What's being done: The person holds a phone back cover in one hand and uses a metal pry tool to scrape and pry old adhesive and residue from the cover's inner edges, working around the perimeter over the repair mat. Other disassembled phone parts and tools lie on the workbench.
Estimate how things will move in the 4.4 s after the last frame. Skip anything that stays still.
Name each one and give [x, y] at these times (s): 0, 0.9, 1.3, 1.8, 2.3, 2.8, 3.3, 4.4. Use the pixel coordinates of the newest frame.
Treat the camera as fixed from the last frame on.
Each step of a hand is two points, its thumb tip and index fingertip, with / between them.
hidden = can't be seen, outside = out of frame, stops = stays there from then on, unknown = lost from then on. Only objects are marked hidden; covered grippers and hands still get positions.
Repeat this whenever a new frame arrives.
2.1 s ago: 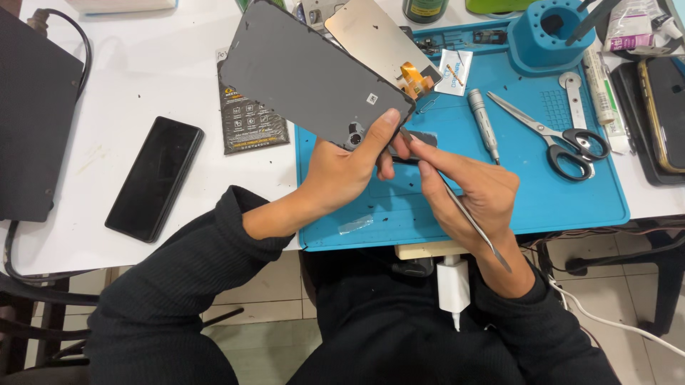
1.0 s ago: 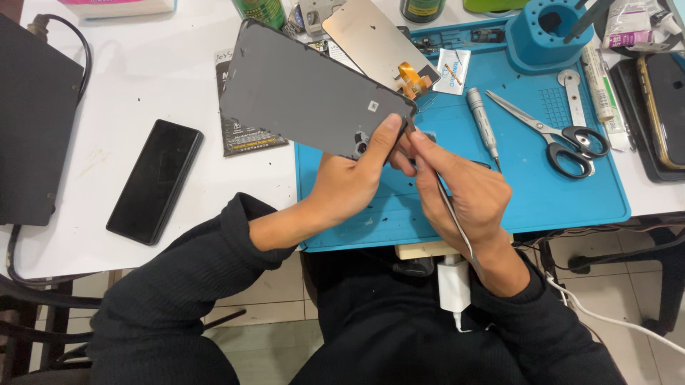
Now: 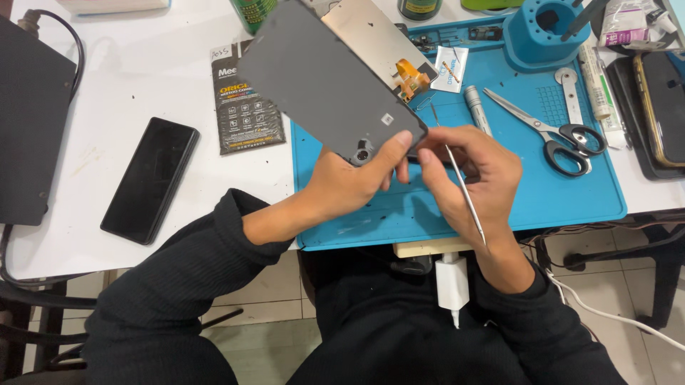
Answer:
dark gray phone back cover: [330, 83] [353, 74] [359, 81] [356, 102] [365, 142] [349, 94] [380, 199] [341, 72]
metal pry tool: [466, 196] [492, 222] [486, 212] [510, 204] [520, 201] [527, 210] [525, 196] [505, 210]
left hand: [405, 138]/[411, 147] [422, 151]/[422, 161] [418, 158]/[422, 159] [431, 153]/[434, 152] [442, 157]/[450, 144] [435, 152]/[441, 162] [442, 167]/[437, 160] [421, 140]/[422, 155]
right hand: [423, 154]/[428, 135] [436, 166]/[432, 158] [422, 166]/[426, 158] [440, 156]/[440, 150] [446, 153]/[442, 155] [447, 160]/[443, 160] [442, 157]/[436, 158] [451, 166]/[458, 170]

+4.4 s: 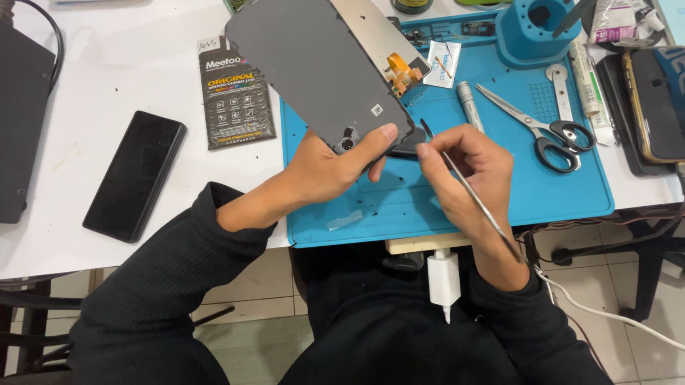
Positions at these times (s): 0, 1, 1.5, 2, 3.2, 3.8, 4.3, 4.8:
dark gray phone back cover: [319, 70] [377, 75] [379, 77] [373, 71] [384, 59] [382, 71] [383, 80] [383, 81]
metal pry tool: [471, 191] [473, 211] [477, 211] [476, 211] [476, 194] [471, 201] [470, 210] [470, 212]
left hand: [392, 129]/[395, 144] [398, 164]/[404, 144] [401, 166]/[404, 145] [395, 157]/[395, 144] [395, 151]/[398, 129] [395, 153]/[403, 134] [395, 164]/[401, 145] [395, 166]/[403, 136]
right hand: [423, 153]/[430, 157] [405, 175]/[407, 174] [401, 177]/[408, 179] [405, 172]/[405, 165] [411, 156]/[412, 164] [404, 160]/[402, 161] [406, 173]/[409, 177] [401, 177]/[408, 183]

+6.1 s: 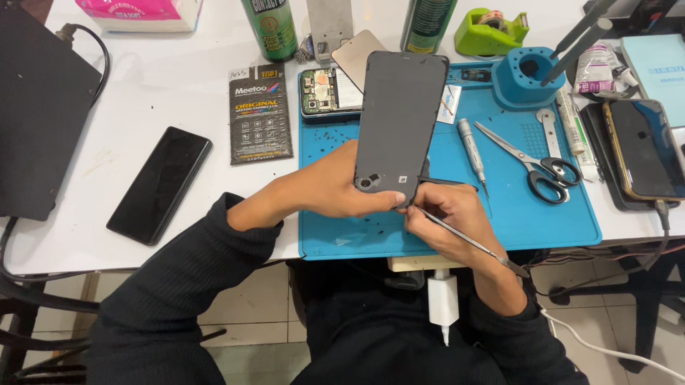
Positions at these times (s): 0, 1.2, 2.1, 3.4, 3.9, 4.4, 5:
dark gray phone back cover: [398, 125] [393, 124] [354, 90] [350, 96] stops
metal pry tool: [469, 241] [458, 243] [455, 215] [447, 228] [447, 224] [450, 226] [446, 230]
left hand: [397, 202]/[405, 191] [388, 200]/[383, 199] [393, 149]/[395, 129] [398, 156]/[399, 142] [398, 154]/[400, 138] [403, 156]/[405, 145] [409, 161]/[413, 157]
right hand: [407, 212]/[408, 216] [397, 211]/[403, 216] [427, 182]/[431, 150] [420, 184]/[425, 176] [419, 184]/[422, 173] [423, 183]/[427, 171] [426, 184]/[431, 175]

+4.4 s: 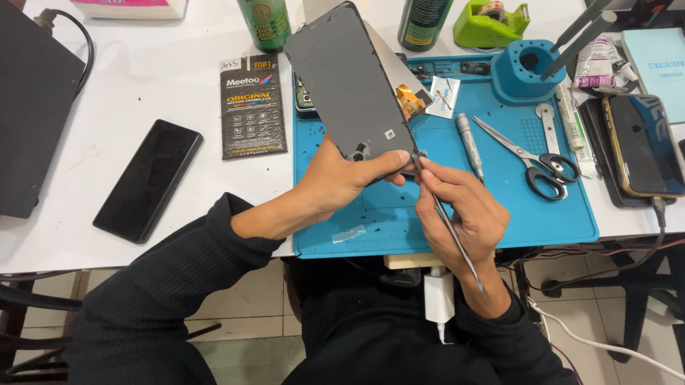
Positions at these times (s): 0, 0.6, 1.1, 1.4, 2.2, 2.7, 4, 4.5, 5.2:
dark gray phone back cover: [349, 86] [347, 91] [345, 95] [348, 95] [337, 93] [337, 97] [343, 94] [344, 93] [346, 99]
metal pry tool: [449, 227] [445, 231] [440, 237] [445, 234] [444, 231] [441, 232] [440, 235] [445, 228] [445, 231]
left hand: [402, 154]/[403, 142] [408, 160]/[412, 155] [406, 161]/[409, 154] [406, 159]/[409, 153] [403, 160]/[403, 155] stops

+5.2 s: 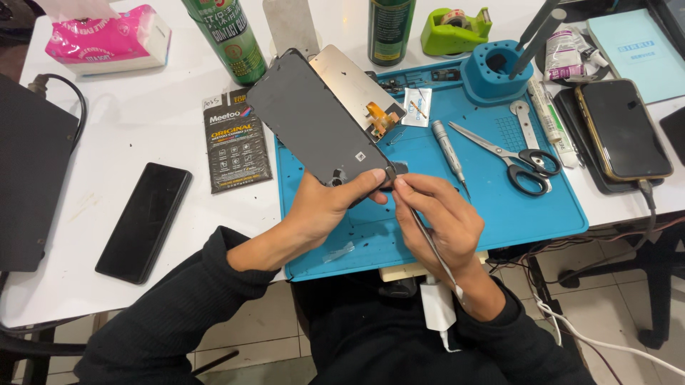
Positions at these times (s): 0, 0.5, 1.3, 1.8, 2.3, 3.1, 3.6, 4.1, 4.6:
metal pry tool: [426, 237] [427, 237] [425, 236] [424, 234] [433, 234] [432, 232] [438, 236] stops
left hand: [377, 174]/[381, 170] [372, 164]/[372, 158] [375, 169]/[376, 167] [373, 166]/[374, 164] [372, 170]/[373, 165] [373, 170]/[374, 167] [374, 175]/[374, 173] stops

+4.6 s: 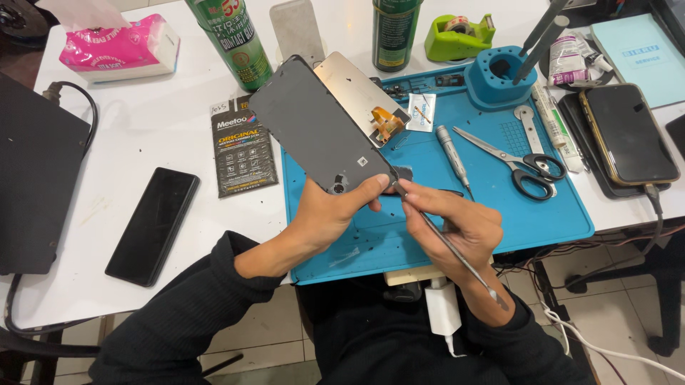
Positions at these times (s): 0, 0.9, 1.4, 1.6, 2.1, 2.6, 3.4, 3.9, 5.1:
dark gray phone back cover: [319, 127] [323, 129] [326, 131] [330, 130] [331, 128] [355, 136] [346, 128] stops
metal pry tool: [448, 244] [442, 247] [445, 250] [471, 249] [444, 240] [416, 254] [430, 245] [436, 232] [439, 239]
left hand: [383, 179]/[382, 179] [386, 184]/[387, 184] [387, 188]/[391, 187] [390, 190]/[390, 186] [385, 193]/[383, 182] [377, 202]/[370, 190] [379, 201]/[373, 187] [376, 200]/[374, 178] [383, 204]/[378, 193]
right hand: [409, 203]/[413, 188] [408, 203]/[413, 199] [407, 205]/[412, 198] [453, 188]/[447, 182] [396, 196]/[402, 185] [389, 202]/[395, 198] [389, 201]/[394, 194] [394, 202]/[391, 200] [395, 202]/[397, 196]

